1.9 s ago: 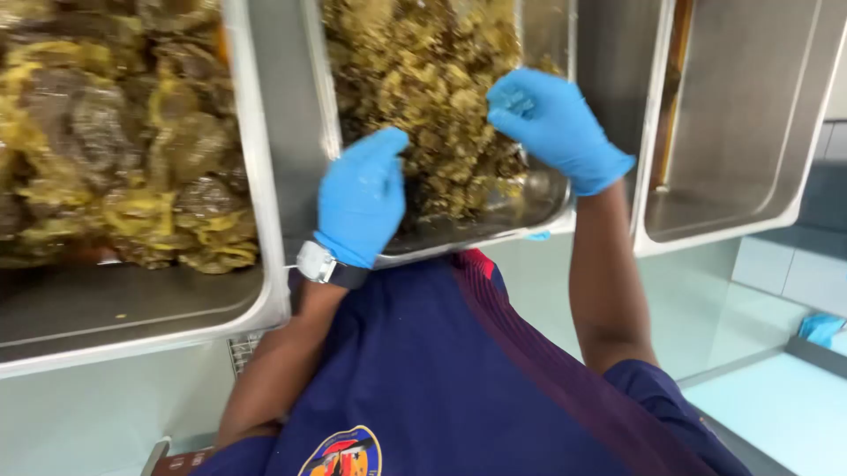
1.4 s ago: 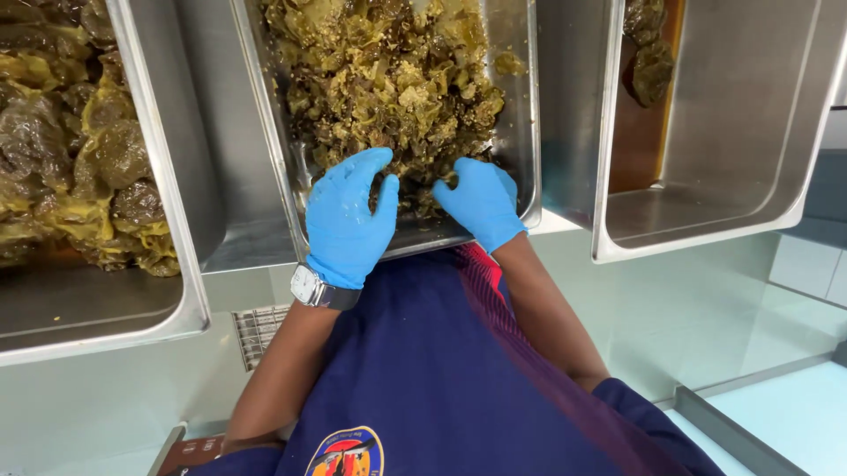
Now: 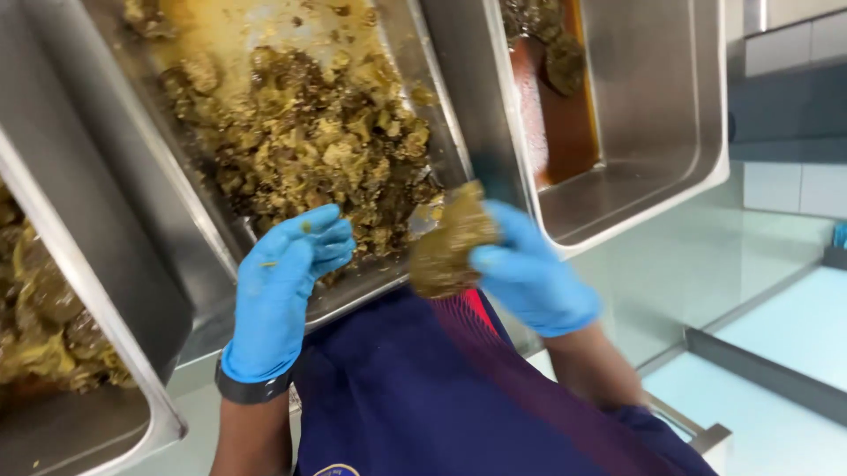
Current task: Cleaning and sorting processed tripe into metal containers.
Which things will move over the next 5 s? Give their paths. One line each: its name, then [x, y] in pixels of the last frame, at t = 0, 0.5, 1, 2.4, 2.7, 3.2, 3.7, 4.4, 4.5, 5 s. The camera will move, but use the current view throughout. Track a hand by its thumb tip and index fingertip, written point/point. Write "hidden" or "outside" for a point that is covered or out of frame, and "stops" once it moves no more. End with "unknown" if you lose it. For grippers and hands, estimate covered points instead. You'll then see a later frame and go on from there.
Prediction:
olive-green floppy piece of tripe: [450, 245] [520, 76] [509, 84] [516, 106] [547, 46] [511, 110] [526, 96] [510, 115] [517, 122] [538, 75]
left hand: [305, 242]/[327, 211] [294, 240]/[302, 207] [287, 236]/[295, 207] [281, 227]/[292, 205] [293, 229]/[301, 208] [287, 230]/[295, 208] [305, 231]/[314, 210] [310, 234]/[319, 214] stops
right hand: [487, 259]/[453, 215] [515, 93]/[524, 81] [488, 120]/[502, 109] [528, 104]/[538, 91] [551, 67]/[557, 53] [515, 113]/[519, 95] [533, 85]/[541, 77] [513, 127]/[515, 116] [528, 120]/[522, 112] [551, 68]/[556, 59]

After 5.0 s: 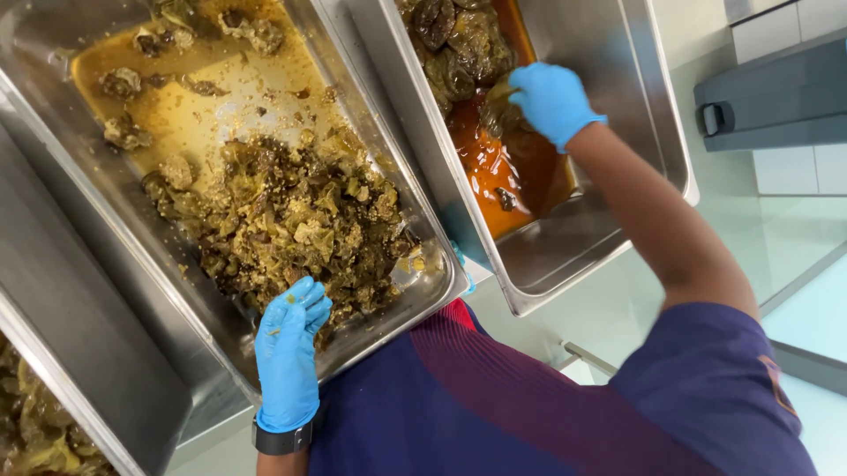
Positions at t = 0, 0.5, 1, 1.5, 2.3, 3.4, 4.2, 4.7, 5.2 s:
olive-green floppy piece of tripe: [502, 108] [494, 120] [484, 135] [337, 215] [257, 281] [318, 314] [318, 328] [315, 331] [305, 349]
left hand: [295, 306]/[304, 283] [312, 306]/[321, 284] [313, 326]/[322, 300] [258, 351]/[292, 288] [247, 302]/[246, 270] [304, 305]/[303, 289] [306, 308]/[296, 306] [305, 307]/[290, 308] [293, 306]/[276, 309]

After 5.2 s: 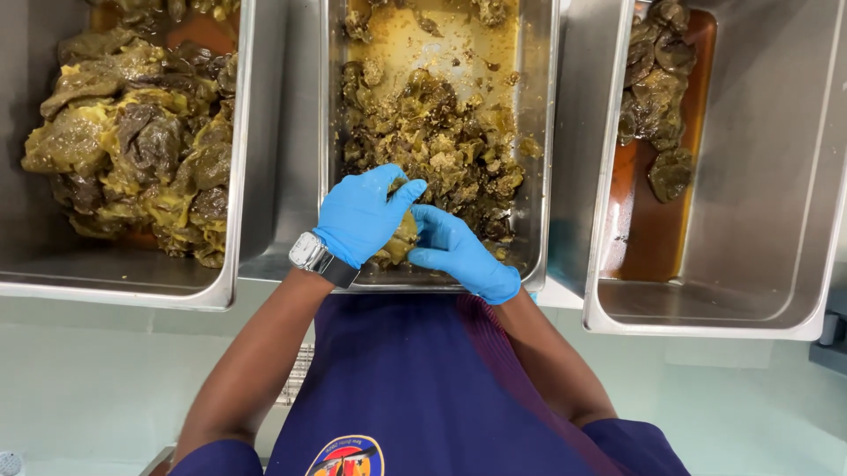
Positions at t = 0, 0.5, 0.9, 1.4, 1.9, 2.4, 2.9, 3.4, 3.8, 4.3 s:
olive-green floppy piece of tripe: [400, 233] [400, 230] [400, 230] [408, 235] [407, 237] [402, 234] [397, 235] [384, 222] [364, 215] [371, 217]
left hand: [423, 183]/[401, 186] [415, 182]/[397, 185] [414, 182]/[395, 187] [426, 190]/[411, 195] [422, 189]/[409, 190] [411, 185]/[397, 182] [406, 184]/[394, 187] [393, 176]/[383, 180] [368, 168]/[361, 171] [380, 174]/[370, 175]
right hand: [415, 256]/[400, 212] [415, 253]/[410, 213] [428, 232]/[415, 216] [417, 239]/[412, 225] [430, 248]/[413, 228] [414, 239]/[411, 223] [419, 233]/[413, 226] [442, 226]/[437, 212] [472, 220]/[451, 198] [471, 216]/[473, 195]

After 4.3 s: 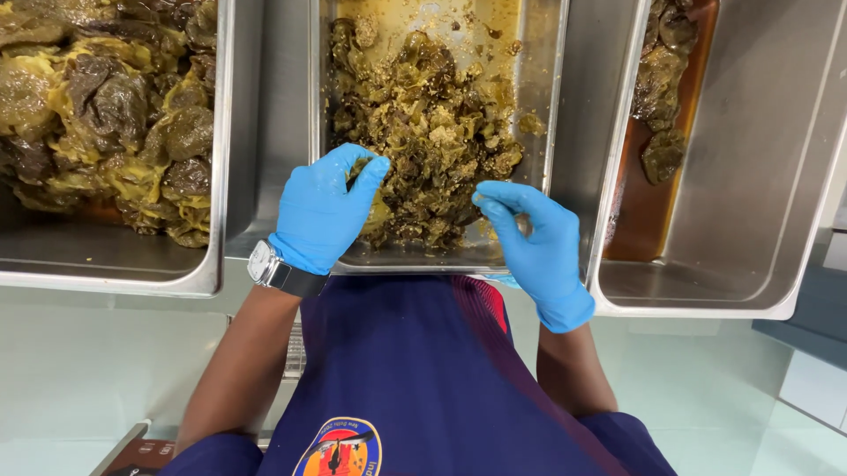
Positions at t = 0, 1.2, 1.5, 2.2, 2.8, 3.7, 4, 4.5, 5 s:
olive-green floppy piece of tripe: [375, 209] [395, 210] [422, 207] [399, 193] [408, 182] [421, 182] [421, 186] [413, 179] [412, 185]
left hand: [386, 162]/[372, 161] [409, 168]/[411, 176] [414, 180]/[430, 161] [338, 159]/[413, 141] [364, 160]/[413, 142] [413, 234]/[420, 229] [412, 221]/[428, 178] [401, 210]/[419, 150] [417, 216]/[400, 128]
right hand: [482, 209]/[485, 187] [442, 220]/[451, 175] [459, 195]/[424, 189] [406, 260]/[400, 223] [404, 228]/[406, 207] [421, 227]/[422, 195] [429, 219]/[426, 203] [425, 229]/[418, 208] [441, 246]/[430, 235]

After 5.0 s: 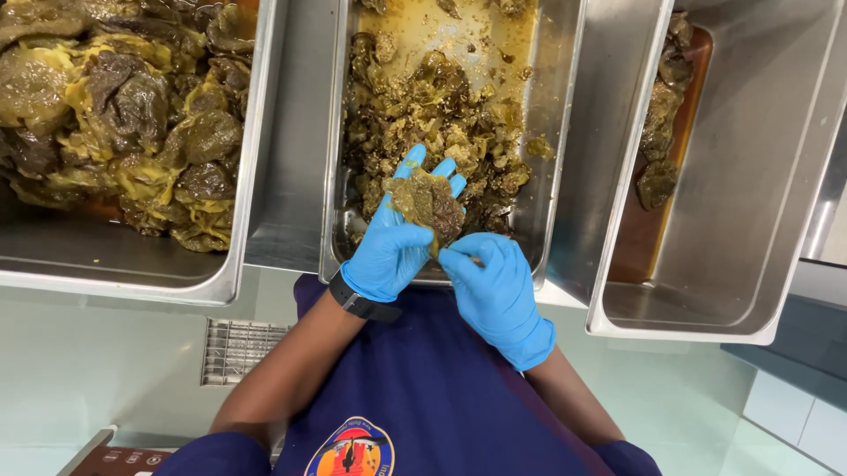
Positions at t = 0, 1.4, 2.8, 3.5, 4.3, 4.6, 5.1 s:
olive-green floppy piece of tripe: [427, 205] [419, 204] [439, 197] [431, 187] [425, 189] [424, 187] [407, 176]
left hand: [432, 236]/[419, 149] [364, 174]/[418, 146] [440, 213]/[453, 170] [416, 186]/[431, 172] [423, 192]/[426, 170] [427, 193]/[429, 167] [397, 176]/[401, 152]
right hand: [451, 266]/[442, 255] [461, 232]/[465, 204] [442, 196]/[451, 189] [454, 193]/[460, 174] [443, 184]/[447, 172] [438, 187]/[446, 168] [468, 192]/[473, 175]

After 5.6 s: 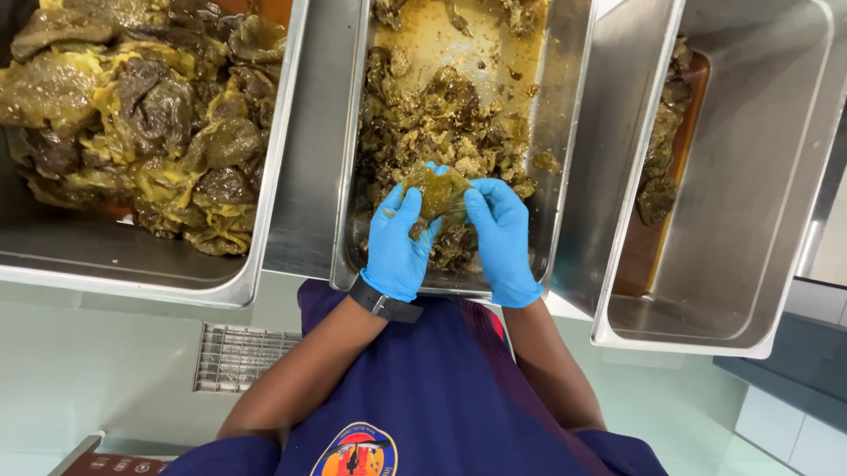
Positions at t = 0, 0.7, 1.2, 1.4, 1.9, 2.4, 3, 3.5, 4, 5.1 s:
olive-green floppy piece of tripe: [434, 192] [434, 204] [425, 203] [431, 203] [443, 208] [438, 204] [457, 219] [460, 221] [448, 220] [452, 215]
left hand: [414, 193]/[422, 175] [420, 197]/[422, 181] [437, 211]/[435, 186] [432, 208]/[434, 187] [422, 202]/[428, 183] [449, 225]/[422, 167] [445, 230]/[453, 185] [441, 235]/[454, 189] [440, 229]/[447, 185] [415, 206]/[422, 177]
right hand: [466, 194]/[463, 191] [473, 202]/[465, 196] [456, 206]/[453, 203] [466, 200]/[463, 198] [495, 196]/[480, 190] [484, 198]/[474, 193] [495, 192]/[481, 186] [502, 193]/[484, 187] [474, 233]/[470, 208] [517, 201]/[503, 184]

